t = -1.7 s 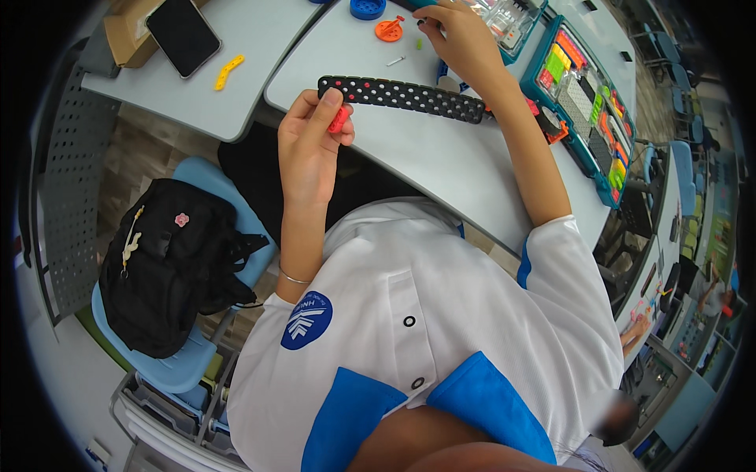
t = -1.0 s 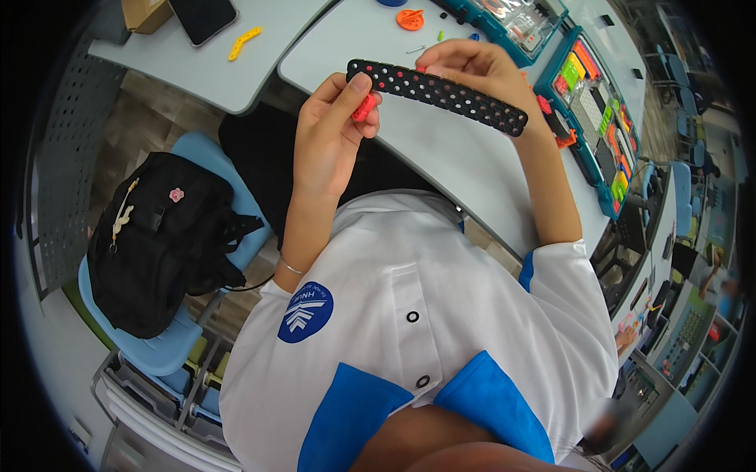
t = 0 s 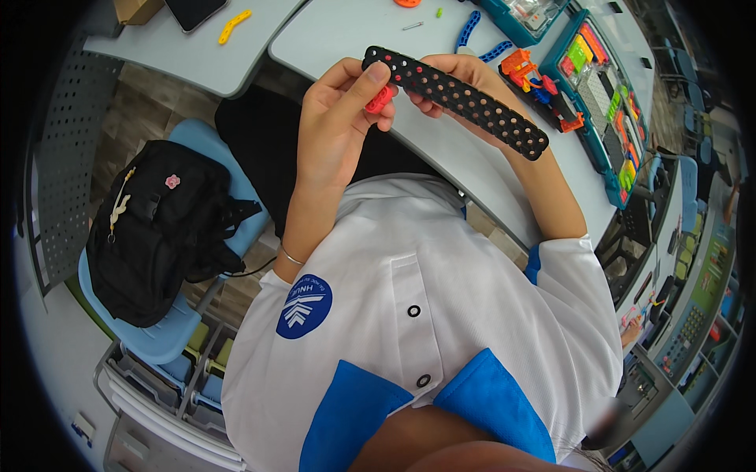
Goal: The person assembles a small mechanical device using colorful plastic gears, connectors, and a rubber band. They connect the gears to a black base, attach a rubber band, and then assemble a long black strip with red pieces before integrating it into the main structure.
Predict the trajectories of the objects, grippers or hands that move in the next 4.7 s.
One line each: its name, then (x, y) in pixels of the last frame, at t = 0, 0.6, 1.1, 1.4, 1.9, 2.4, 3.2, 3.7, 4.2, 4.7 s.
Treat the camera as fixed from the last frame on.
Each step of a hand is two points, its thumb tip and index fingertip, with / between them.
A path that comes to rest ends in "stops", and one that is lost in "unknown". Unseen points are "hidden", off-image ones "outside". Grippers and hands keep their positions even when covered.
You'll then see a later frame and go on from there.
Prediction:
long black perforated strip: (458, 98) (455, 89) (474, 28) (426, 65) (423, 66) (423, 43) (400, 53) stops
red square connector: (379, 99) (389, 102) (365, 74) (349, 68) (323, 60) (297, 53) (338, 50) (375, 67) (370, 68) (366, 64)
short metal axle: (412, 26) (412, 26) (412, 26) (412, 26) (412, 26) (412, 26) (392, 41) (378, 52) (382, 52) hidden
left hand: (374, 64)/(378, 78) (393, 69)/(390, 77) (364, 54)/(366, 40) (356, 50)/(383, 33) (344, 58)/(387, 29) (295, 49)/(293, 25) (324, 47)/(332, 38) (360, 65)/(368, 53) (356, 68)/(361, 54) (354, 66)/(359, 55)
right hand: (428, 89)/(404, 89) (440, 77)/(410, 87) (489, 58)/(473, 68) (432, 78)/(433, 102) (428, 79)/(435, 103) (421, 59)/(416, 36) (407, 21)/(407, 15) (392, 41)/(380, 47) (403, 45)/(386, 52) (446, 13)/(429, 21)

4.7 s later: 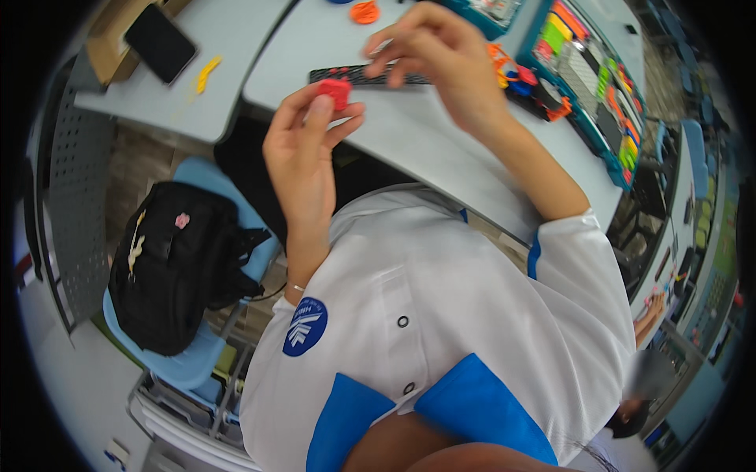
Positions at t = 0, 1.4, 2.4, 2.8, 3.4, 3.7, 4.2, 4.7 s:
red square connector: (333, 93) (371, 100) (311, 92) (360, 107) (354, 100) (364, 99) (358, 91) (363, 98)
short metal axle: hidden (381, 99) (372, 70) (380, 62) hidden hidden hidden hidden
left hand: (320, 98)/(326, 84) (366, 116)/(363, 97) (301, 101)/(295, 90) (348, 114)/(347, 95) (342, 104)/(341, 88) (351, 102)/(350, 88) (342, 93)/(349, 84) (351, 100)/(350, 90)
right hand: (396, 28)/(382, 39) (379, 117)/(366, 72) (383, 79)/(349, 63) (384, 62)/(374, 69) (372, 84)/(359, 99) (375, 74)/(356, 88) (374, 73)/(356, 85) (376, 80)/(355, 93)

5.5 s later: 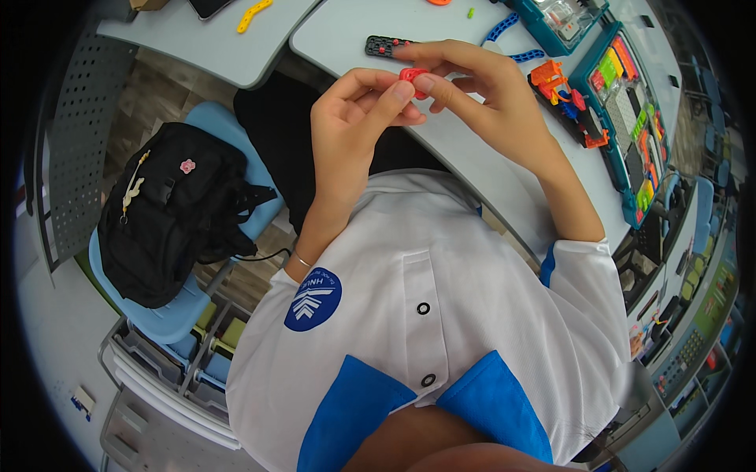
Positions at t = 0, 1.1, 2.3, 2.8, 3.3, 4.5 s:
long black perforated strip: (416, 51) (448, 55) (450, 90) (466, 88) (568, 102) (579, 90)
red square connector: (415, 83) (423, 52) (418, 72) (423, 69) hidden hidden
left hand: (403, 85)/(405, 80) (414, 71)/(402, 40) (417, 68)/(420, 53) (417, 93)/(416, 57) (521, 55)/(509, 76) outside
right hand: (421, 75)/(407, 61) (430, 46)/(413, 39) (430, 66)/(418, 65) (471, 106)/(454, 76) (566, 123)/(571, 92) (579, 114)/(585, 84)

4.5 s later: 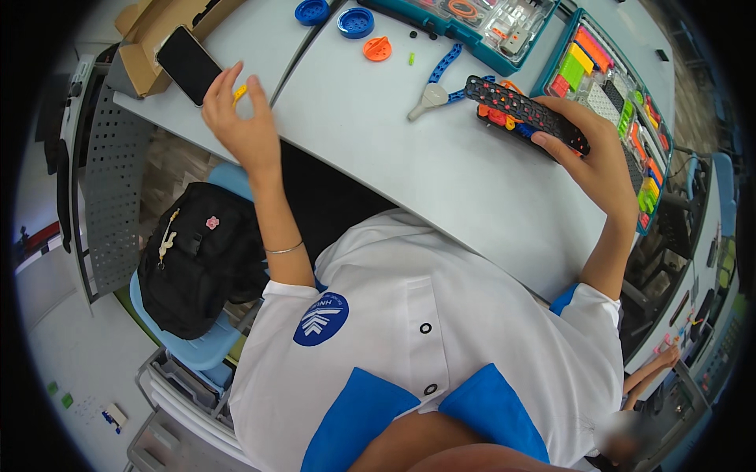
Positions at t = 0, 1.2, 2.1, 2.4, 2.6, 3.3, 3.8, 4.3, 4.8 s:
long black perforated strip: (529, 112) (494, 134) (441, 161) (437, 164) (447, 152) (449, 159) (444, 156) (440, 159) (434, 174)
red square connector: hidden hidden hidden hidden hidden hidden hidden (400, 141) (394, 164)
short metal axle: hidden hidden (401, 165) (399, 166) (409, 147) (407, 152) (406, 156) (400, 168) (396, 192)
yellow curved beam: (240, 92) (240, 92) (426, 136) (426, 145) (422, 134) (419, 131) (425, 127) (416, 126) (418, 156)
left hand: (251, 78)/(241, 64) (241, 104)/(226, 99) (429, 139)/(421, 110) (409, 145)/(412, 127) (389, 137)/(414, 108) (404, 163)/(418, 119) (407, 161)/(420, 118) (410, 160)/(396, 114) (409, 183)/(379, 143)
right hand: (536, 137)/(539, 102) (510, 148)/(503, 118) (469, 175)/(458, 142) (463, 180)/(457, 158) (471, 171)/(467, 154) (471, 171)/(470, 154) (468, 170)/(466, 151) (467, 171)/(467, 155) (462, 183)/(464, 169)

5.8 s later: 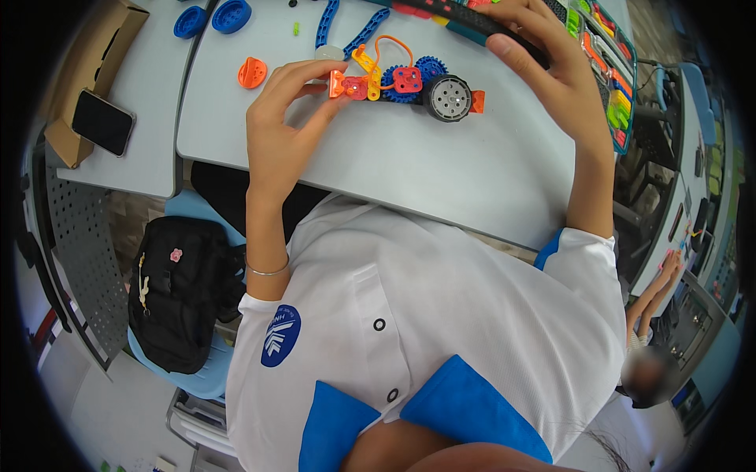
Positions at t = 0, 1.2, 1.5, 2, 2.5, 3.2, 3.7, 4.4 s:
long black perforated strip: (470, 19) (375, 98) (377, 99) (449, 14) (399, 59) (384, 117) stops
yellow curved beam: (441, 20) (346, 72) (346, 73) (373, 48) (395, 30) (410, 76) stops
gear and wheel assembly with rubber band: (405, 86) (384, 79) (383, 79) (378, 93) (298, 140) (286, 146) (275, 136) (292, 139)
left hand: (343, 98)/(343, 66) (327, 122)/(321, 86) (330, 125)/(325, 88) (326, 129)/(317, 95) (260, 185)/(241, 156) (249, 191)/(229, 164) (240, 182)/(221, 159) (259, 182)/(237, 157)
right hand: (488, 43)/(484, 12) (419, 114)/(406, 77) (422, 114)/(407, 79) (480, 34)/(478, 8) (444, 72)/(441, 46) outside outside (308, 90)/(296, 73)

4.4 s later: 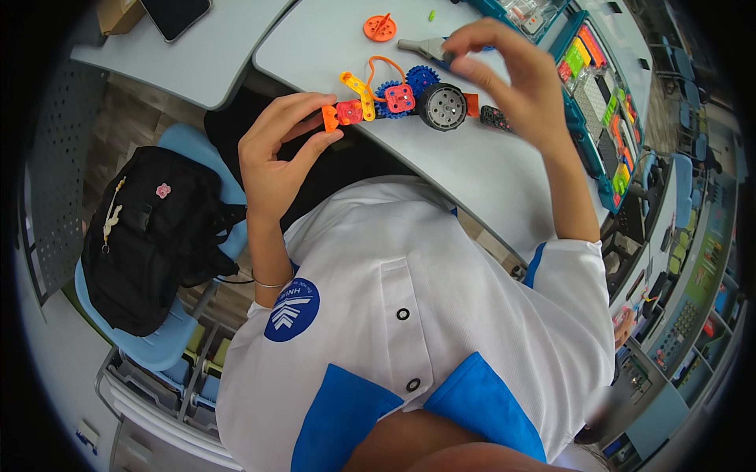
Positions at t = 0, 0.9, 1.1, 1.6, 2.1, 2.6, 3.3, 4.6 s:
gear and wheel assembly with rubber band: (400, 103) (406, 97) (409, 96) (437, 108) (439, 109) (438, 111) (442, 124) (433, 125)
small black ring: hidden (408, 92) (410, 90) (442, 110) (442, 107) (440, 111) (443, 126) (429, 124)
left hand: (337, 131)/(332, 95) (341, 127)/(335, 91) (342, 123)/(335, 86) (371, 124)/(369, 89) (376, 128)/(372, 92) (374, 129)/(370, 93) (383, 128)/(385, 92) (414, 136)/(438, 101)
right hand: (452, 69)/(447, 51) (447, 116)/(446, 81) (500, 128)/(510, 85) (436, 125)/(440, 96) (438, 133)/(450, 86) (451, 156)/(460, 62) (470, 101)/(460, 83) (465, 110)/(459, 101)

